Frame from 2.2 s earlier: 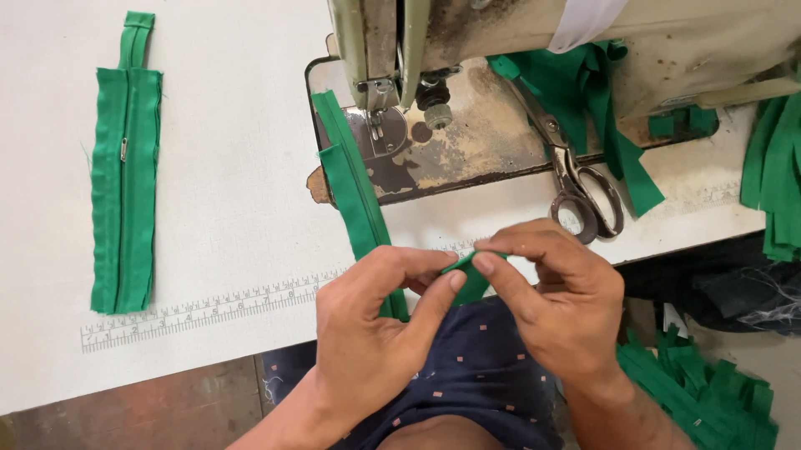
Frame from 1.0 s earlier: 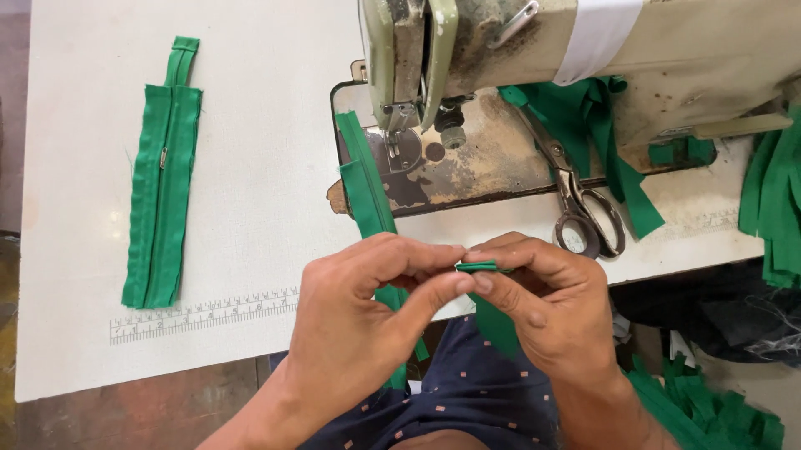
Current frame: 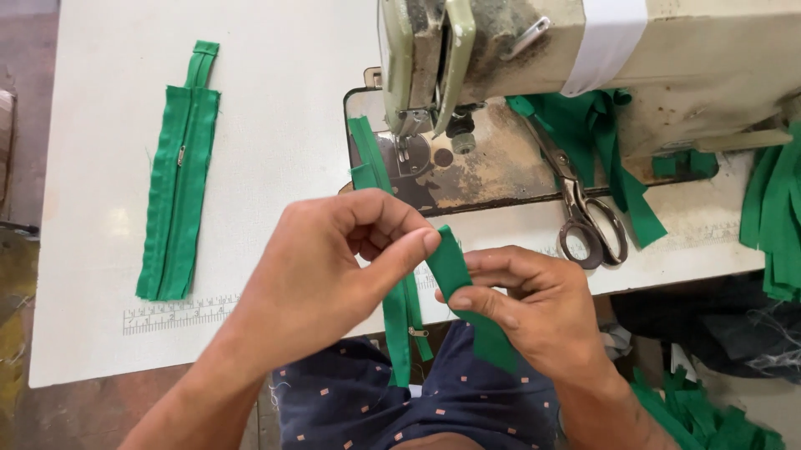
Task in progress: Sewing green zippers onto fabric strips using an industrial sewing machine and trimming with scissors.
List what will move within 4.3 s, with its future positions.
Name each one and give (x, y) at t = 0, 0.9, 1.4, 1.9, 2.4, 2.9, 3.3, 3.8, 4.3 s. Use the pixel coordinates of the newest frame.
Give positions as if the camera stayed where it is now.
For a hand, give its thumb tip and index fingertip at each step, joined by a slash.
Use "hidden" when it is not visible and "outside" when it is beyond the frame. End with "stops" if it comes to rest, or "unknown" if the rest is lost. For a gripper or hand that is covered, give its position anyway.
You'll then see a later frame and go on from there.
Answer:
green zipper with fabric edging: (396, 285) (396, 285) (388, 231) (392, 205) (380, 214) (379, 220) (377, 221) (380, 219) (386, 215)
green fabric strip: (466, 297) (393, 310) (419, 305) (417, 256) (412, 265) (407, 270) (407, 270) (410, 272) (417, 259)
left hand: (435, 234)/(430, 252) (381, 261)/(377, 275) (387, 224)/(393, 231) (397, 183)/(387, 192) (403, 198)/(396, 202) (403, 194)/(395, 200) (403, 192)/(396, 202) (399, 189)/(386, 200) (405, 230)/(394, 194)
right hand: (456, 302)/(464, 259) (434, 327)/(391, 324) (402, 278)/(393, 270) (422, 251)/(407, 233) (425, 261)/(405, 244) (414, 268)/(401, 248) (414, 270)/(402, 250) (420, 269)/(402, 251) (400, 262)/(399, 213)

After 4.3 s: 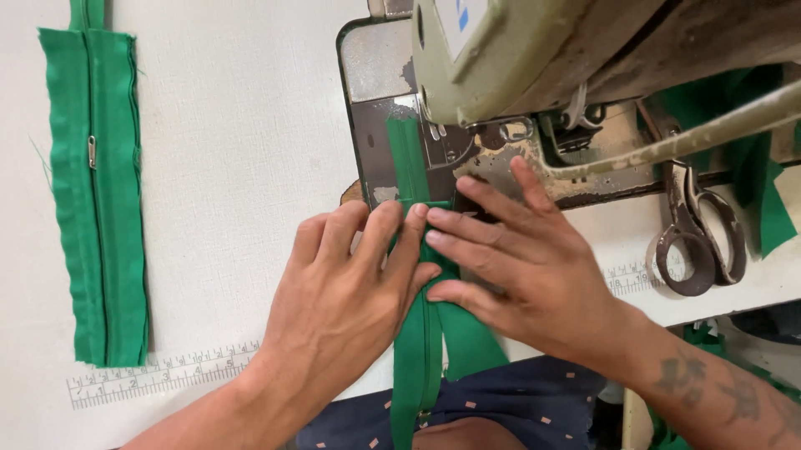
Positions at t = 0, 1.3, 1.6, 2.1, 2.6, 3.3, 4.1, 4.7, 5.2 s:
green zipper with fabric edging: (422, 288) (439, 261) (439, 260) (442, 259) (440, 249) (438, 240) (437, 236) (442, 243) (434, 254)
green fabric strip: (457, 306) (476, 273) (476, 272) (477, 268) (480, 261) (481, 258) (482, 260) (486, 260) (481, 269)
left hand: (439, 263)/(420, 206) (445, 244)/(429, 198) (440, 241)/(432, 194) (427, 240)/(437, 208) (428, 220)/(437, 186) (428, 204)/(435, 171) (425, 207)/(437, 173) (426, 220)/(445, 185) (416, 222)/(431, 201)
right hand: (428, 296)/(429, 236) (453, 257)/(441, 197) (452, 256)/(440, 193) (449, 260)/(453, 191) (454, 247)/(470, 177) (455, 232)/(465, 170) (456, 236)/(475, 158) (514, 146)/(511, 111) (517, 126)/(468, 110)

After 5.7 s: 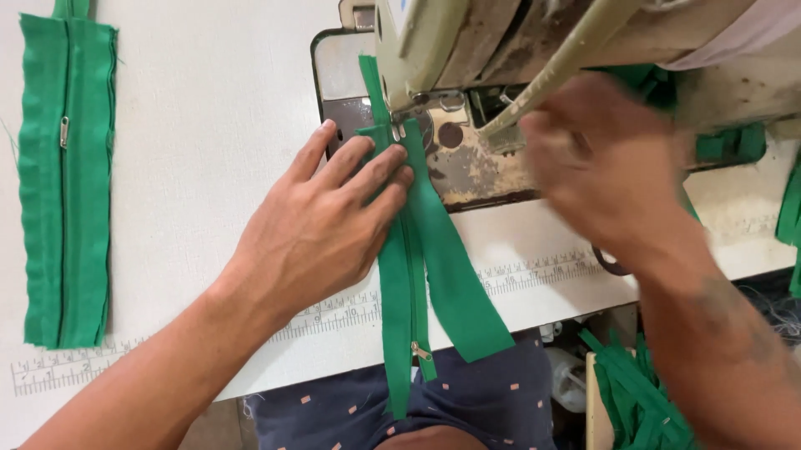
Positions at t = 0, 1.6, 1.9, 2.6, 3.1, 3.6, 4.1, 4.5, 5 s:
green fabric strip: (446, 247) (448, 253) (445, 250) (440, 247) (430, 245) (429, 247) (427, 248) (426, 250) (428, 254)
left hand: (390, 213)/(403, 180) (397, 213)/(408, 166) (393, 213)/(403, 168) (412, 296)/(403, 227) (408, 275)/(407, 229) (424, 275)/(418, 225) (412, 276)/(415, 223) (403, 271)/(415, 236) (396, 274)/(417, 239)

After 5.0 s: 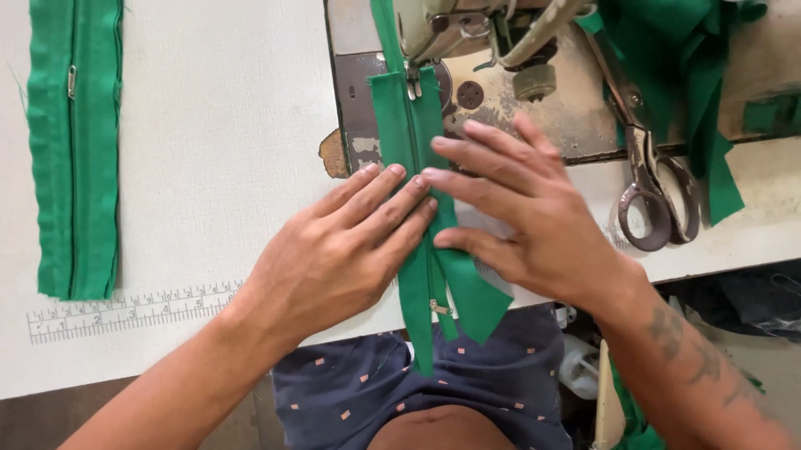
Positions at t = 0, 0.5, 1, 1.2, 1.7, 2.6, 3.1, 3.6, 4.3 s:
green zipper with fabric edging: (416, 200) (417, 199) (414, 193) (405, 163) (397, 109) stops
green fabric strip: (444, 219) (444, 217) (441, 222) (438, 197) (430, 141) (436, 136) (430, 132) stops
left hand: (410, 239)/(434, 203) (418, 239)/(423, 204) (410, 258)/(428, 212) (405, 229)/(413, 190) (393, 175)/(410, 139) (409, 238)/(412, 230) (426, 226)/(414, 219) (417, 229)/(428, 206) (412, 222)/(422, 211)
right hand: (440, 238)/(434, 174) (436, 245)/(426, 183) (437, 256)/(424, 201) (436, 229)/(418, 172) (433, 172)/(417, 120) (452, 245)/(466, 242) (445, 249)/(463, 251) (449, 241)/(468, 232) (438, 239)/(425, 192)

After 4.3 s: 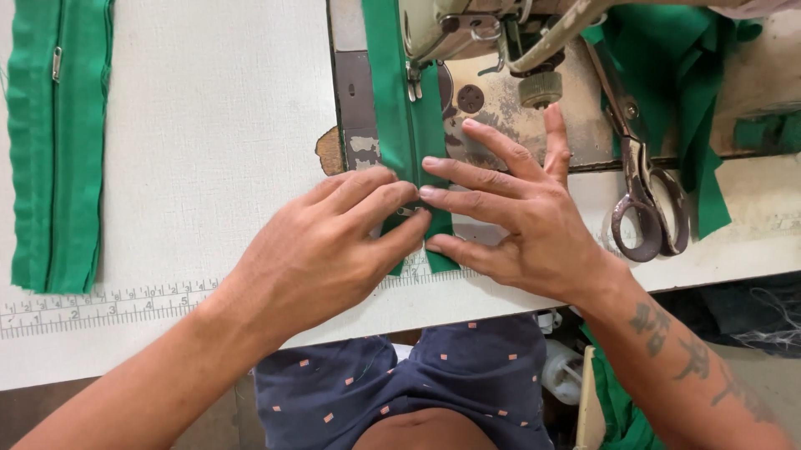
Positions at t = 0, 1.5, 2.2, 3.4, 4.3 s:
green zipper with fabric edging: (396, 106) (388, 47) (388, 43) (388, 63) (380, 18)
green fabric strip: (432, 131) (431, 103) (441, 107) (429, 106) (419, 82)
left hand: (407, 227)/(417, 216) (433, 187)/(426, 182) (443, 225)/(430, 179) (408, 223)/(411, 183) (399, 206)/(404, 141)
right hand: (431, 244)/(420, 196) (430, 217)/(452, 207) (475, 167)/(473, 146) (428, 240)/(425, 197) (418, 197)/(412, 151)

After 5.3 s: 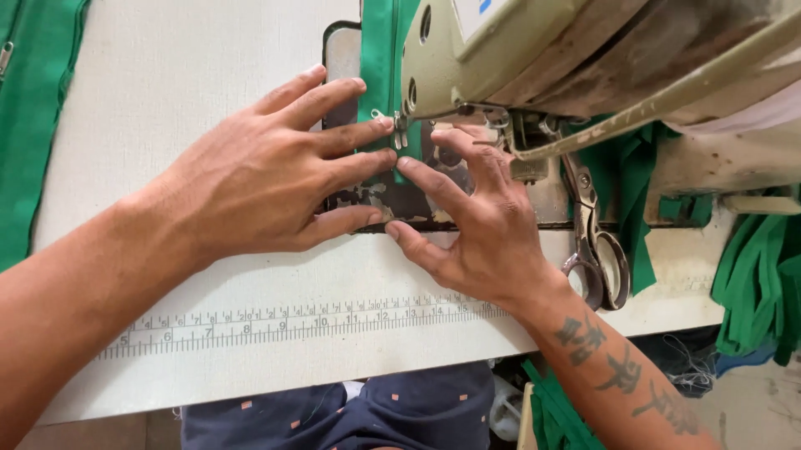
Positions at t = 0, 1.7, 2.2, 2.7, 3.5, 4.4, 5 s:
green zipper with fabric edging: (382, 44) (380, 45) (295, 166) (161, 357) (204, 345) (209, 338) (208, 333)
green fabric strip: (412, 131) (398, 52) (333, 168) (241, 335) (246, 344) stops
metal scissors: (586, 219) (586, 219) (586, 219) (586, 235) hidden (501, 390) (439, 375)
left hand: (381, 222)/(394, 155) (393, 58)/(398, 20) unknown

